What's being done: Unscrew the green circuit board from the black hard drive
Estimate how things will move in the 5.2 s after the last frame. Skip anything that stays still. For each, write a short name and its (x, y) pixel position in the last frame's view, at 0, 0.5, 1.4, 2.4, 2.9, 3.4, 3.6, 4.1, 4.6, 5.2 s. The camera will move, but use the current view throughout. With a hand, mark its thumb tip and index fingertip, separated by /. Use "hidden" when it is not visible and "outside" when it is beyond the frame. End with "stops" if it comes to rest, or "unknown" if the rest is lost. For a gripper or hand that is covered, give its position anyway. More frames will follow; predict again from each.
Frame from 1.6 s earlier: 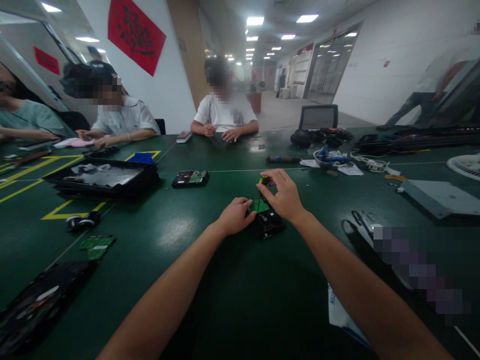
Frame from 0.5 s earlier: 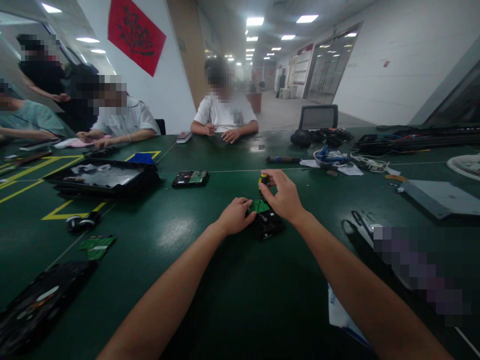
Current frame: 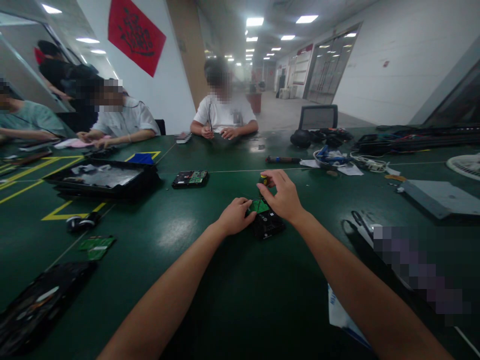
yellow and black screwdriver: (263, 188) (262, 188) (263, 187) (263, 187) (307, 161) (311, 160) (285, 194) (293, 219) (295, 223) (292, 220)
left hand: (256, 213)/(255, 202) (256, 213)/(255, 203) (256, 213)/(255, 204) (256, 213)/(255, 202) (256, 213)/(254, 201) (256, 213)/(254, 201) (256, 213)/(255, 201) (255, 202)/(255, 207) (259, 204)/(258, 206) (266, 211)/(265, 202)
right hand: (263, 185)/(261, 175) (264, 184)/(262, 174) (264, 184)/(262, 173) (262, 187)/(260, 172) (307, 159)/(315, 133) (306, 151)/(302, 136) (276, 196)/(281, 192) (272, 213)/(278, 215) (273, 220)/(279, 225) (274, 220)/(276, 207)

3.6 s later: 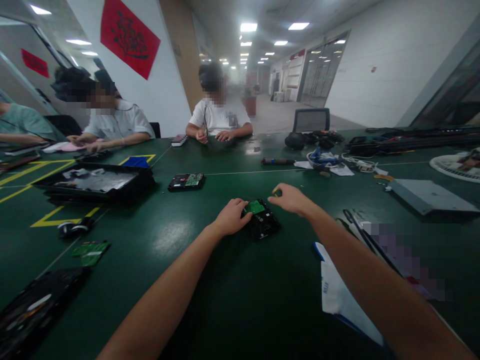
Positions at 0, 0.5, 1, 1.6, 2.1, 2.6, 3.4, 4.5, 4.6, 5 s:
yellow and black screwdriver: (279, 195) (288, 219) (290, 222) (287, 219) (287, 219) (289, 220) (286, 220) (300, 189) (297, 186) (298, 183)
left hand: (252, 213)/(250, 203) (251, 203)/(251, 208) (254, 205)/(254, 207) (261, 211)/(260, 203) (259, 218)/(260, 203) (263, 218)/(260, 207) (261, 216)/(264, 205) stops
right hand: (270, 196)/(275, 192) (267, 213)/(273, 215) (269, 220)/(275, 225) (270, 220)/(271, 207) (270, 218)/(270, 210) (269, 217)/(271, 211) (269, 217)/(271, 212) (294, 189)/(302, 176) (292, 184)/(301, 170) (291, 185)/(294, 169)

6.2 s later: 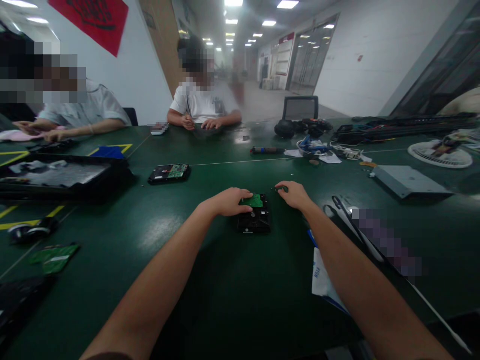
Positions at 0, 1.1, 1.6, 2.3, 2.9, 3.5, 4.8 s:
yellow and black screwdriver: (290, 195) (289, 197) (283, 198) (278, 203) (281, 185) (278, 187) (282, 175)
right hand: (280, 190)/(277, 187) (281, 190)/(280, 192) (269, 195)/(269, 196) (265, 206)/(264, 206) (273, 176)/(270, 170) (270, 189)/(277, 175) (278, 176)/(291, 153)

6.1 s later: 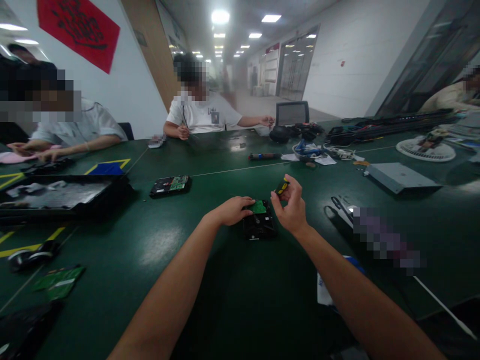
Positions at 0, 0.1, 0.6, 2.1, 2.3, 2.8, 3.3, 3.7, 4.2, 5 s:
yellow and black screwdriver: (281, 192) (279, 192) (279, 193) (271, 194) (271, 193) (286, 191) (284, 202) (284, 209) (282, 215) (277, 212)
left hand: (253, 211)/(259, 201) (253, 211)/(259, 201) (254, 212)/(259, 201) (254, 212)/(259, 202) (253, 212)/(258, 202) (253, 212)/(259, 202) (255, 218)/(259, 202) (253, 217)/(259, 201) (252, 218)/(258, 201) (247, 213)/(249, 198)
right hand: (274, 195)/(286, 175) (273, 195)/(285, 176) (273, 197)/(285, 176) (269, 199)/(273, 178) (269, 199)/(274, 178) (282, 193)/(292, 172) (279, 198)/(280, 187) (273, 208)/(275, 198) (270, 217)/(267, 207) (263, 209)/(262, 203)

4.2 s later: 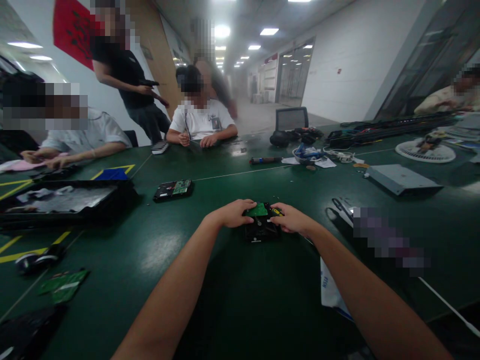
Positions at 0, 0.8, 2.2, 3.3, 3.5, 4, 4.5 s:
yellow and black screwdriver: (283, 217) (278, 214) (279, 191) (273, 192) (273, 192) (272, 194) (269, 194)
left hand: (253, 221)/(259, 204) (248, 216)/(250, 201) (247, 216)/(250, 200) (248, 218)/(255, 203) stops
right hand: (271, 219)/(268, 209) (264, 212)/(263, 205) (274, 180)/(278, 174) (269, 195)/(274, 175) (269, 195)/(274, 175) (268, 195)/(272, 176) (266, 196)/(269, 175)

